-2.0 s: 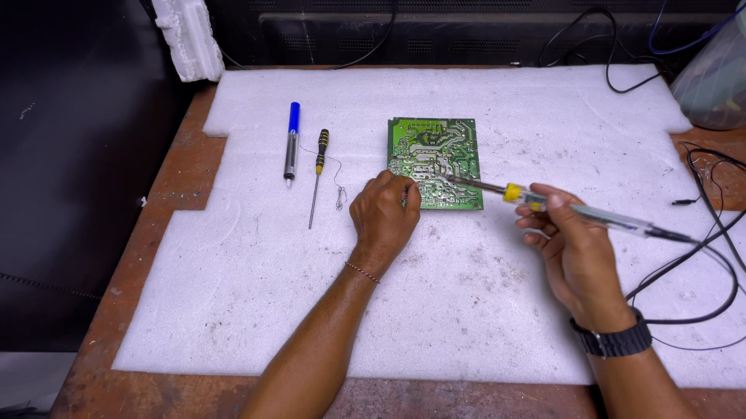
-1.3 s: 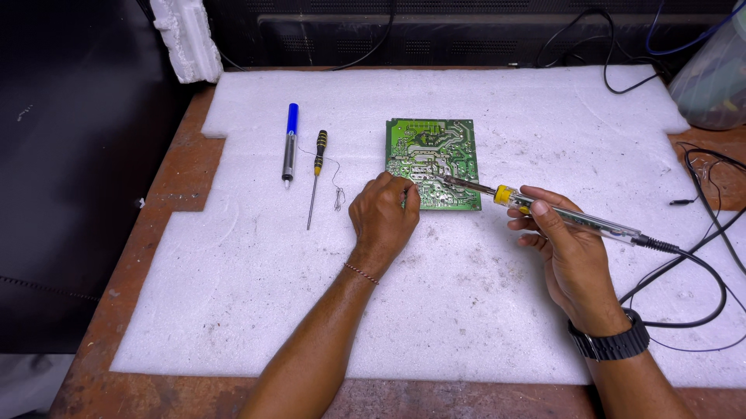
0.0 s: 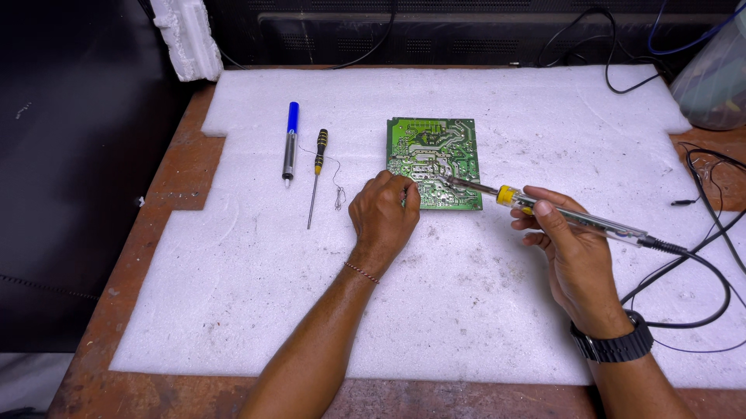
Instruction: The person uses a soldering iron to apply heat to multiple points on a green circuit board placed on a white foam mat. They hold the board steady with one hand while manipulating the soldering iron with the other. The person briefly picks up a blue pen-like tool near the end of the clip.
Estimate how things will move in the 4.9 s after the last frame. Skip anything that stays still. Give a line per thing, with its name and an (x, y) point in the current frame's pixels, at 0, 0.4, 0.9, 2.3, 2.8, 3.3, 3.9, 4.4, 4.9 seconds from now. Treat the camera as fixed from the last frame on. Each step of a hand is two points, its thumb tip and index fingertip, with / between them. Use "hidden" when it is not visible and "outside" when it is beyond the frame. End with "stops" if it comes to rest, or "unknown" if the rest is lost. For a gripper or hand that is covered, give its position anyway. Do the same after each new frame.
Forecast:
right hand: (539, 206)/(528, 190) (547, 202)/(530, 190) (536, 206)/(524, 192) (549, 202)/(533, 188) (534, 208)/(523, 192) (529, 211)/(518, 194) stops

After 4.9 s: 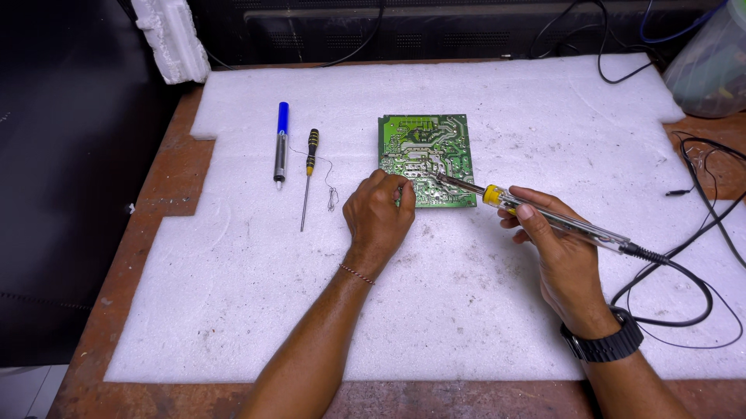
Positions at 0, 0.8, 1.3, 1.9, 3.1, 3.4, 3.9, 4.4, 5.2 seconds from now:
soldering iron with yellow collar: (515, 204) (514, 206) (535, 195) (513, 207) (516, 205) (513, 206) (511, 207) (522, 202) (529, 201)
left hand: (407, 186)/(405, 187) (406, 187)/(404, 189) (407, 186)/(405, 188) (406, 187)/(405, 190) (403, 186)/(404, 189) (405, 186)/(405, 190) (405, 186)/(404, 189) (403, 183)/(404, 186) (389, 179)/(391, 182)
right hand: (520, 204)/(511, 188) (518, 205)/(510, 189) (543, 200)/(535, 182) (519, 209)/(511, 192) (521, 205)/(512, 189) (519, 205)/(510, 190) (516, 205)/(506, 190) (531, 205)/(521, 187) (538, 202)/(541, 193)

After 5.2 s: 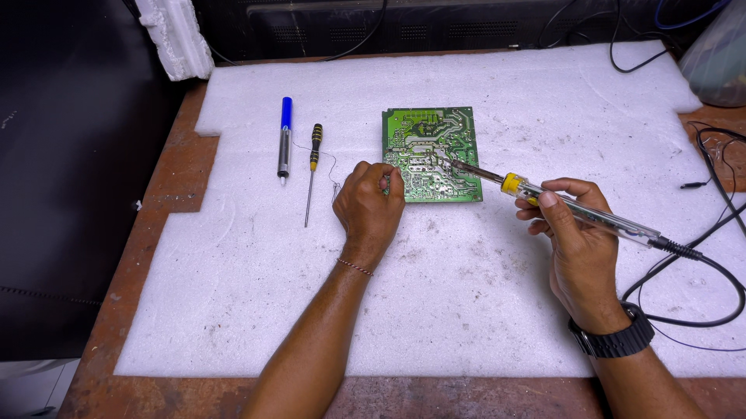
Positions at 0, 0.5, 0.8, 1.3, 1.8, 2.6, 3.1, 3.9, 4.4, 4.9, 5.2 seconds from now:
soldering iron with yellow collar: (535, 194) (529, 195) (523, 196) (507, 205) (513, 199) (513, 198) (518, 197) (521, 196) stops
right hand: (545, 195)/(548, 186) (539, 196)/(536, 182) (533, 200)/(526, 183) (513, 205)/(503, 189) (513, 200)/(510, 183) (515, 199)/(511, 183) (524, 198)/(516, 185) (526, 201)/(520, 185) (530, 199)/(524, 185) stops

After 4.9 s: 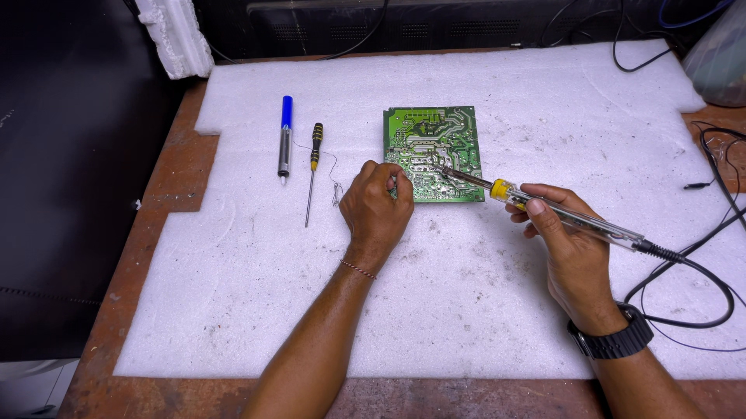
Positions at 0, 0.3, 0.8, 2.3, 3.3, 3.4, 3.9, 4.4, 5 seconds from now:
soldering iron with yellow collar: (523, 199) (528, 198) (521, 200) (548, 190) (538, 194) stops
right hand: (532, 202)/(524, 188) (536, 200)/(527, 187) (528, 202)/(520, 188) (561, 191)/(553, 176) (548, 196)/(541, 179) stops

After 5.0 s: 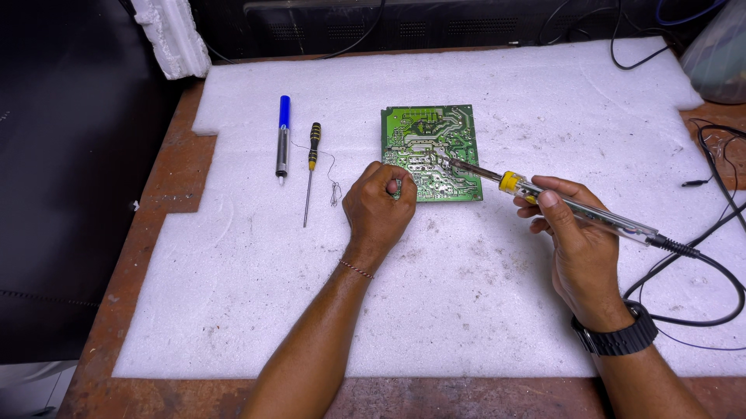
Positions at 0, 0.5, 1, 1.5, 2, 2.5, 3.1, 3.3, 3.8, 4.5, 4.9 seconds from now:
soldering iron with yellow collar: (532, 192) (522, 197) (528, 195) (528, 195) (520, 199) (519, 200) (520, 199) (518, 200) (518, 201) (527, 195) (533, 193)
short piece of solder wire: (417, 170) (420, 170) (419, 170) (418, 169) (401, 157) stops
left hand: (404, 180)/(408, 185) (405, 181)/(409, 187) (407, 180)/(410, 186) (406, 180)/(409, 186) (386, 162)/(390, 167) (387, 163)/(390, 167) (387, 164)/(391, 167) (387, 164)/(391, 168) (395, 169)/(397, 171) stops
right hand: (545, 195)/(535, 179) (533, 199)/(523, 185) (540, 196)/(530, 183) (540, 197)/(529, 183) (529, 201)/(520, 186) (526, 201)/(519, 187) (525, 202)/(518, 186) (524, 203)/(517, 187) (522, 205)/(515, 188) (536, 199)/(529, 182) (544, 197)/(537, 180)

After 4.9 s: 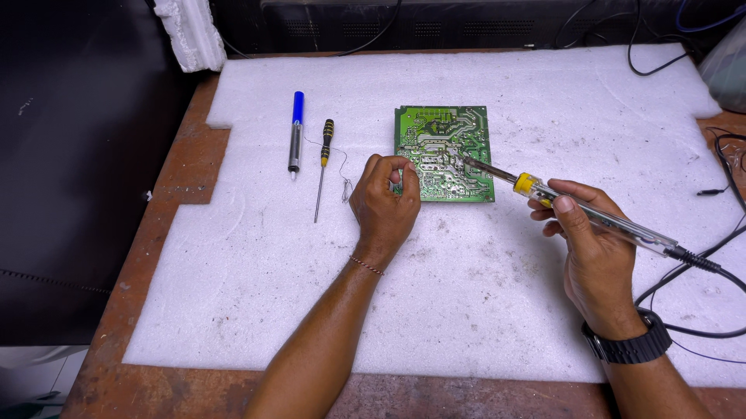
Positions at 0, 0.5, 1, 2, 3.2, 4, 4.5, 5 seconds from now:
soldering iron with yellow collar: (548, 196) (549, 194) (578, 192) (548, 166) (531, 181) stops
blue and silver desoldering pump: (296, 133) (296, 133) (296, 133) (296, 133) (294, 117) (475, 113) (465, 113) (459, 105)
short piece of solder wire: (418, 159) (418, 159) (407, 161) (370, 174) stops
left hand: (405, 168)/(407, 168) (406, 168)/(409, 169) (394, 168)/(399, 175) (362, 187)/(357, 192) (296, 134)/(294, 136) (465, 137)/(480, 111) (459, 131)/(472, 124) (465, 117)/(476, 95)
right hand: (560, 200)/(553, 182) (564, 197)/(555, 181) (614, 168)/(573, 183) (530, 133)/(555, 165) (500, 150)/(537, 182) (476, 56)/(477, 39) (485, 78)/(481, 44) (472, 59)/(482, 46)

